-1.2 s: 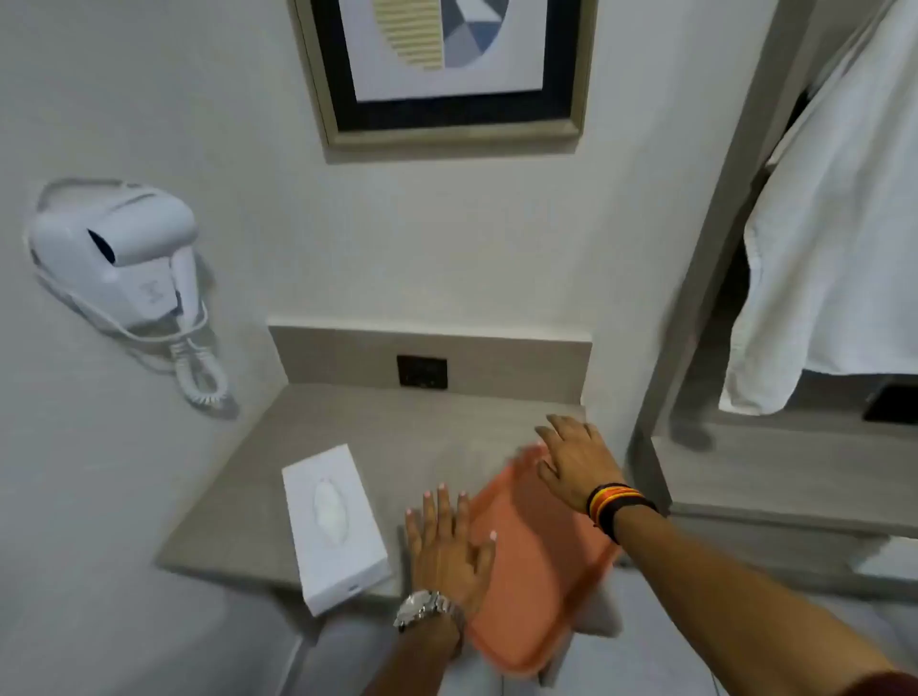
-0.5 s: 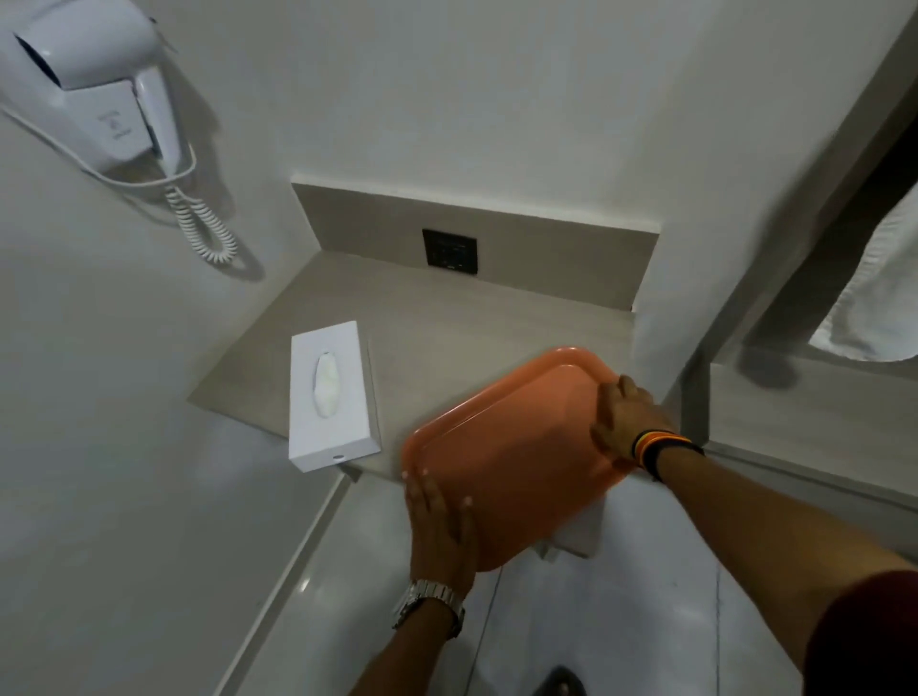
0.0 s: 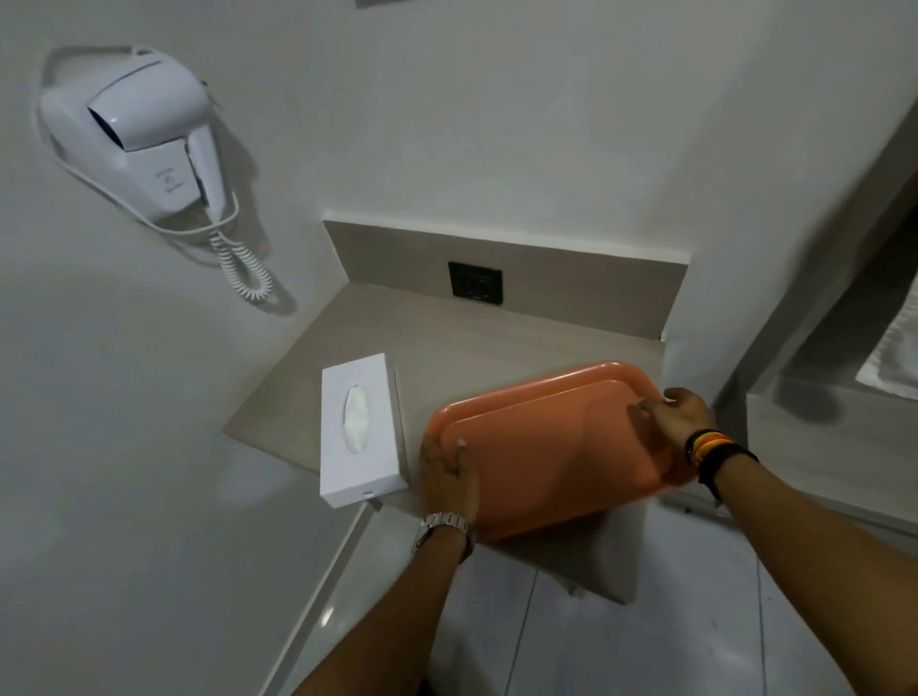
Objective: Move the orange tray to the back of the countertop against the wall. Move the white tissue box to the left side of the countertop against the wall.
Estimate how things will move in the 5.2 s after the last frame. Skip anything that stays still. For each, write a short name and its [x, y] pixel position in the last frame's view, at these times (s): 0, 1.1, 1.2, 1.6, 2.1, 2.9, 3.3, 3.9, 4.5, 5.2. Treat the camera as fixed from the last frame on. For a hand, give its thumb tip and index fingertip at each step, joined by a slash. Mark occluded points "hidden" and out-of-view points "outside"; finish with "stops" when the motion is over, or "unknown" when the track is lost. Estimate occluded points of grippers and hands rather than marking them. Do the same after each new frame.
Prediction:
orange tray: [552, 449] [490, 359] [489, 358] [481, 349] [486, 348] [494, 352] stops
white tissue box: [360, 429] [360, 429] [360, 429] [360, 429] [360, 429] [359, 418] [341, 405] [316, 317] [320, 311] [314, 309]
left hand: [459, 431]/[435, 427] [422, 298]/[409, 306] [421, 302]/[408, 307] [453, 385]/[445, 357] [457, 414]/[447, 375] [344, 425]/[315, 409] [321, 398]/[316, 391] [298, 308]/[294, 313] [303, 303]/[308, 310] [315, 383]/[311, 345]
right hand: [642, 399]/[665, 394] [558, 358]/[579, 360] [557, 358]/[577, 359] [483, 402]/[498, 371] [480, 427]/[496, 390] [378, 417]/[389, 396] [352, 398]/[366, 385] [324, 315]/[349, 312] [325, 308]/[350, 306] [327, 384]/[357, 362]

